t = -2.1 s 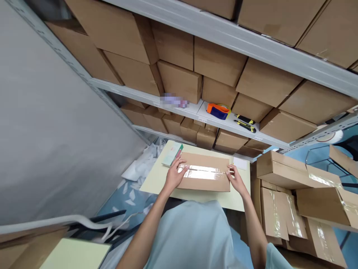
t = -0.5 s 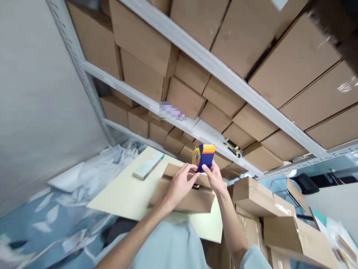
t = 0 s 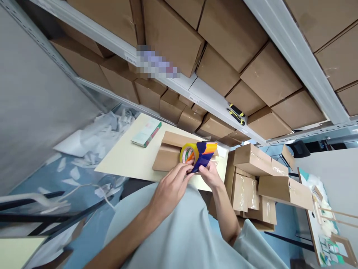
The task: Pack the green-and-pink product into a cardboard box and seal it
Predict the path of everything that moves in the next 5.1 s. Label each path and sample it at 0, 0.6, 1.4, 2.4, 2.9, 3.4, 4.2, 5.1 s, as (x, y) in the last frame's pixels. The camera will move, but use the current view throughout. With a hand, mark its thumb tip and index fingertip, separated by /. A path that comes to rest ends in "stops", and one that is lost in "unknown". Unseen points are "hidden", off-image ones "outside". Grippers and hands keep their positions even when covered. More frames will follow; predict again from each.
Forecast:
orange and blue tape dispenser: (199, 155) (192, 165) (192, 167) (199, 159) (197, 151) (195, 153) (199, 147) (200, 153)
left hand: (192, 175)/(195, 170) (174, 172)/(179, 161) (173, 166)/(173, 172) (131, 138)/(136, 147) unknown
right hand: (199, 167)/(191, 163) (188, 183)/(189, 174) (194, 182)/(197, 179) (193, 163)/(210, 166) (195, 154)/(207, 155) (193, 156)/(203, 158) (196, 151)/(209, 153) (198, 157)/(208, 158)

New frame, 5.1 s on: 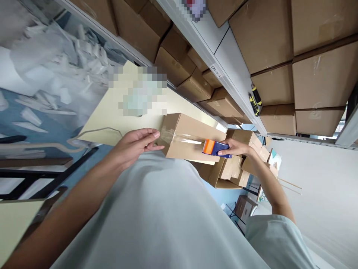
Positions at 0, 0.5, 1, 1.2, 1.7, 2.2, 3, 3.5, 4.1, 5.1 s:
long brown cardboard box: (191, 139) (192, 138) (196, 140) (199, 139) (202, 139) (206, 139) (213, 140) (214, 141) (216, 143) (214, 152)
orange and blue tape dispenser: (216, 149) (218, 148) (216, 149) (216, 148) (218, 149) (231, 151) (240, 156) (234, 155) (227, 153) (244, 99)
left hand: (164, 135)/(158, 138) (174, 133)/(169, 134) (177, 139)/(169, 124) (183, 146)/(174, 124) (194, 147)/(191, 122) (200, 147)/(191, 120) (207, 148)/(192, 120) (208, 148)/(195, 121) (209, 149)/(197, 123) (239, 121)/(246, 112)
right hand: (218, 156)/(222, 153) (219, 156)/(223, 153) (218, 155)/(221, 153) (218, 156)/(222, 153) (220, 156)/(223, 155) (234, 156)/(235, 156) (244, 159)/(243, 161) (234, 158)/(238, 160) (223, 155)/(225, 157) (244, 110)/(246, 104)

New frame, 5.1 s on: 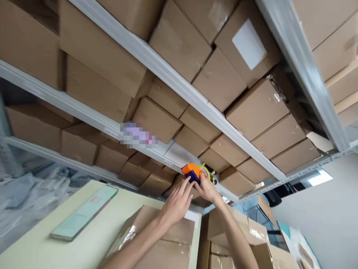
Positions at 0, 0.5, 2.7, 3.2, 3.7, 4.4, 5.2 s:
long brown cardboard box: (157, 241) (157, 241) (171, 221) (148, 236) (145, 238) (153, 235) (147, 239)
orange and blue tape dispenser: (194, 173) (186, 158) (190, 161) stops
left hand: (189, 193)/(194, 182) (173, 189)/(175, 191) (133, 212)/(142, 214) unknown
right hand: (194, 182)/(196, 176) (186, 163)/(188, 158) (214, 229)/(203, 220) (184, 255)/(177, 253) (186, 227)/(172, 234) (193, 245)/(181, 247) (184, 257)/outside

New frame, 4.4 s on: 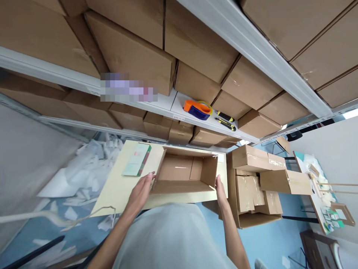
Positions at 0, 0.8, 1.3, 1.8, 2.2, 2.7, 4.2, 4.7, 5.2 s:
long brown cardboard box: (185, 173) (181, 175) (147, 203) outside hidden hidden hidden hidden hidden
left hand: (151, 174)/(155, 174) (148, 183)/(147, 177) outside/(49, 268) unknown
right hand: (219, 176)/(209, 176) (212, 183)/(217, 191) (209, 171)/(207, 169) (121, 234)/(128, 227) outside unknown

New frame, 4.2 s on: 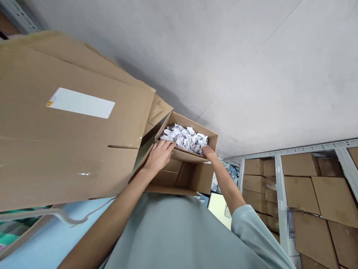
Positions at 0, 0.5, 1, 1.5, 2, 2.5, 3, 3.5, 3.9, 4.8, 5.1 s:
crumpled white paper ball: hidden (214, 152) (190, 173) (177, 174) stops
crumpled white paper ball: hidden hidden hidden hidden (200, 148) (208, 162) (188, 166) stops
crumpled white paper ball: hidden hidden hidden hidden hidden hidden hidden hidden (190, 139) (164, 179) (166, 178)
left hand: (171, 151)/(178, 144) (173, 152)/(179, 144) (173, 152)/(178, 145) (173, 150)/(178, 144) (172, 149)/(178, 144) (173, 151)/(178, 145) (173, 150)/(178, 145) (171, 151)/(177, 145) (171, 152)/(178, 146) (155, 168)/(150, 147) (146, 177)/(147, 160)
right hand: (197, 152)/(200, 148) (217, 155)/(216, 150) (199, 173)/(199, 168) (198, 148)/(197, 144) (199, 152)/(198, 145) (209, 167)/(209, 156) (200, 157)/(199, 151) (185, 147)/(185, 140) (189, 143)/(190, 135) (208, 182)/(212, 181) (207, 192)/(210, 189)

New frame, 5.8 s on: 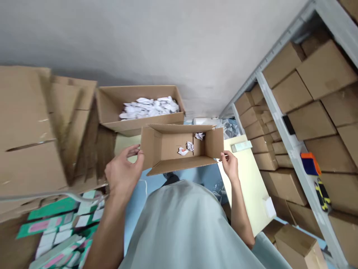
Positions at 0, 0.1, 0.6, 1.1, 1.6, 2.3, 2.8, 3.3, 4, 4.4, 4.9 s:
long brown cardboard box: (182, 147) (196, 150) (242, 176) (246, 182) (251, 180) stops
green-and-pink product carton: (242, 146) (242, 146) (242, 146) (242, 146) (245, 146) (247, 141) (237, 150) (243, 149) (254, 184) (242, 181) (237, 181)
crumpled white paper ball: (190, 146) (203, 152) (245, 183) (249, 185) (247, 182) (247, 182) (247, 182) (247, 182) hidden hidden hidden
crumpled white paper ball: (199, 136) (215, 143) (261, 186) (261, 190) (256, 186) (256, 186) (256, 186) (256, 186) hidden hidden hidden
crumpled white paper ball: (182, 151) (197, 156) (243, 183) stops
left hand: (140, 151)/(139, 147) (166, 150)/(163, 144) (250, 163)/(246, 157) (255, 159)/(253, 156) (255, 142)/(255, 140) (256, 130)/(257, 129) (241, 149)/(238, 142) (250, 151)/(245, 146) (267, 177)/(274, 176) (250, 175)/(254, 175) unknown
right hand: (221, 153)/(220, 155) (235, 163)/(232, 164) (274, 211)/(268, 211) (279, 213)/(274, 215) (283, 160)/(281, 161) (285, 118)/(286, 115) (289, 133)/(295, 126) (296, 166)/(299, 160) (283, 205)/(290, 194) (265, 198)/(264, 190) (257, 189)/(254, 187)

